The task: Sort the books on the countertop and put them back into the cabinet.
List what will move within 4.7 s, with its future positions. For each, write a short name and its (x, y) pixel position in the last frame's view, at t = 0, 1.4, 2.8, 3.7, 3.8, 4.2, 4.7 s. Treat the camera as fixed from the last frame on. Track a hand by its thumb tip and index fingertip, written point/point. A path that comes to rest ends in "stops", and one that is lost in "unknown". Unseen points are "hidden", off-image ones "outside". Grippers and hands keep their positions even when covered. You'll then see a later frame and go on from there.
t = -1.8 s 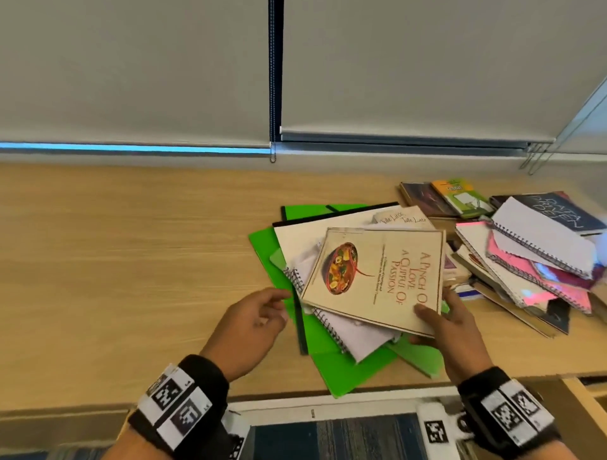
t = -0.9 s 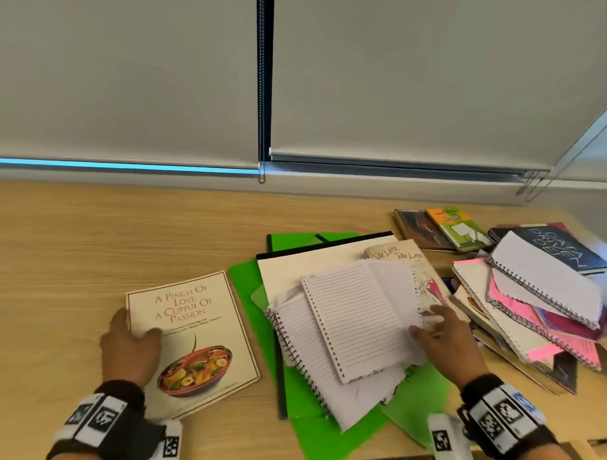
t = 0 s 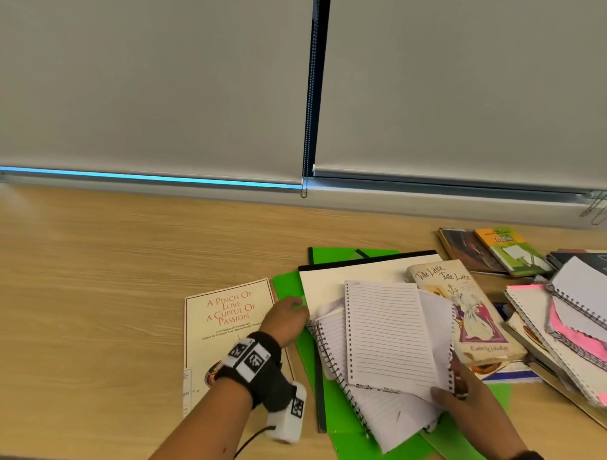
white folder with black spine: (346, 280) (394, 160) (462, 305) (347, 281) (353, 290) (381, 295) (444, 111)
green folder labelled SECURITY: (451, 438) (451, 438) (343, 256) (240, 184) (279, 215) (325, 231) (359, 191)
bunch of white lined spiral notebooks: (389, 351) (418, 344) stops
left hand: (307, 312)/(304, 298) (289, 235)/(279, 213) (326, 252)/(320, 252) (218, 268)/(215, 229) (261, 301)/(246, 266) (329, 306)/(305, 299) (305, 219)/(299, 216)
right hand: (430, 389)/(440, 358) (422, 248)/(413, 238) (531, 351)/(528, 333) (400, 309)/(406, 286) (384, 299)/(392, 272) (387, 249)/(393, 240) (437, 218)/(435, 199)

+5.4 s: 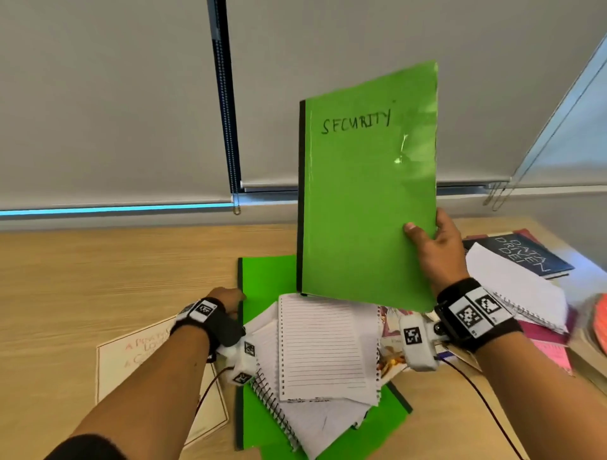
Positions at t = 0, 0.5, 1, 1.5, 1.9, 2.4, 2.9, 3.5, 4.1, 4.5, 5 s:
green folder labelled SECURITY: (368, 194) (340, 208) (313, 159) (340, 199) (359, 242) (362, 241) (356, 228) (363, 222) (294, 254) (157, 278) (42, 218)
plain green folder with black spine: (266, 289) (239, 229) (212, 174) hidden hidden hidden hidden hidden hidden hidden hidden
plain green folder with black spine: (375, 427) (375, 427) (375, 427) (375, 427) (255, 304) (248, 267) (176, 183) (125, 316) (26, 365) outside hidden
left hand: (245, 298)/(241, 307) (220, 207)/(217, 203) (209, 137)/(222, 136) (231, 223)/(240, 229) (227, 302)/(222, 309) (225, 244)/(228, 236) (108, 125)/(117, 116) (41, 340)/(38, 330) outside outside/(28, 135) outside
right hand: (405, 225)/(409, 206) (387, 235)/(389, 214) (365, 200)/(373, 184) (387, 222)/(386, 201) (402, 254)/(400, 231) (408, 254)/(405, 230) (403, 244)/(401, 220) (412, 238)/(408, 216) (342, 255)/(330, 233) (278, 242)/(260, 231) (252, 215)/(243, 201)

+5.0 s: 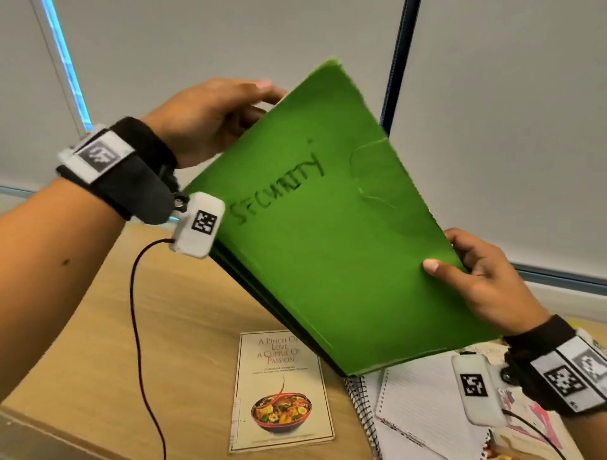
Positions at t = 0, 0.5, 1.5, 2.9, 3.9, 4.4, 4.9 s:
green folder labelled SECURITY: (337, 237) (293, 260) (277, 278) outside outside outside outside
left hand: (278, 95)/(295, 111) (240, 263)/(222, 237) (216, 314)/(227, 287) outside outside outside outside
right hand: (425, 263)/(422, 251) (364, 299)/(361, 276) (335, 305)/(326, 282) outside outside outside outside

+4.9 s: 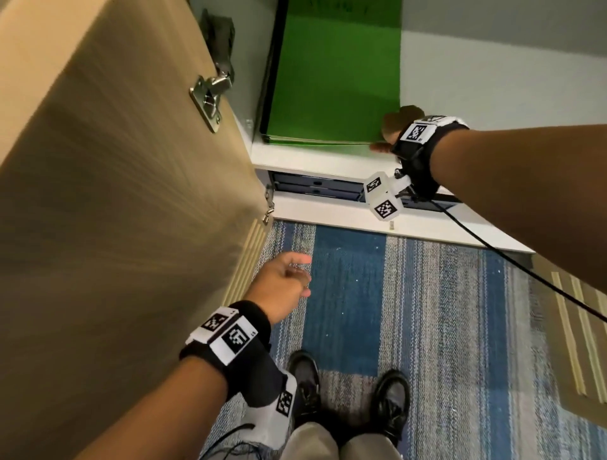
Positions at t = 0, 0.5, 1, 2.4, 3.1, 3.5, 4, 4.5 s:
green folder labelled SECURITY: (334, 68) (328, 66) outside hidden hidden hidden hidden hidden
left hand: (303, 275)/(313, 257) (305, 272)/(318, 259) outside outside unknown
right hand: (364, 152)/(389, 147) (380, 128)/(386, 125) (498, 210)/(458, 191) unknown

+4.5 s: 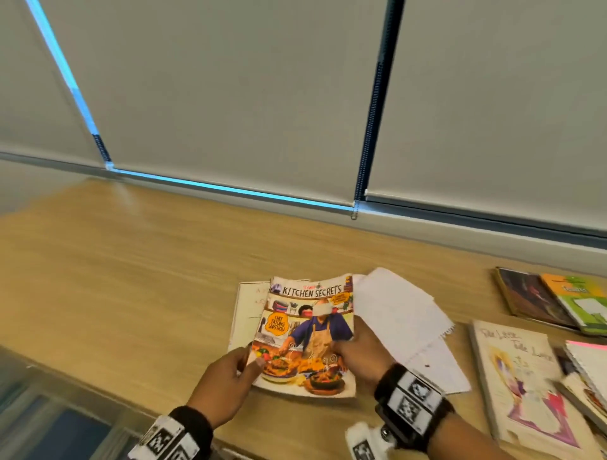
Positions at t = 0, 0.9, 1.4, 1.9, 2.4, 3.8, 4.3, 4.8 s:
Kitchen Secrets cookbook: (305, 334) (282, 340) (278, 335) (271, 327) stops
Robert Harris 'Conspirata' hardback: outside outside outside outside outside outside outside (424, 380)
left hand: (263, 357)/(259, 369) (233, 371)/(234, 353) (298, 336)/(290, 304) (547, 402)/(550, 397) outside outside outside (374, 369)/(366, 340)
right hand: (333, 345)/(326, 323) (303, 351)/(313, 343) (322, 351)/(338, 333) (588, 450)/(589, 421) outside outside outside outside/(430, 420)

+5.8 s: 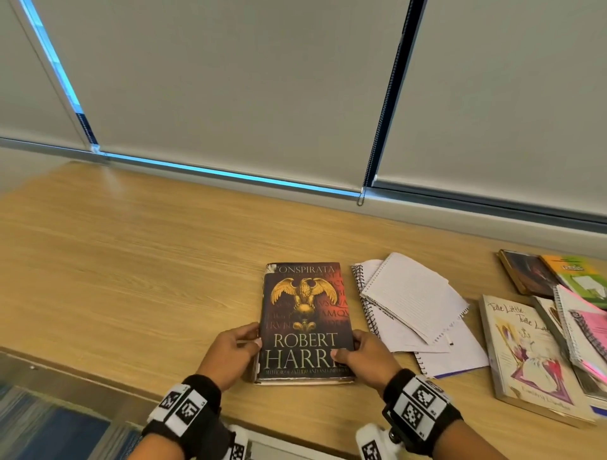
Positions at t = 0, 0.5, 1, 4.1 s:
left hand: (258, 342)/(259, 323) (261, 325)/(261, 317) (262, 328)/(256, 312) (581, 274)/(567, 286)
right hand: (329, 351)/(330, 337) (326, 349)/(329, 337) (322, 348)/(331, 331) outside

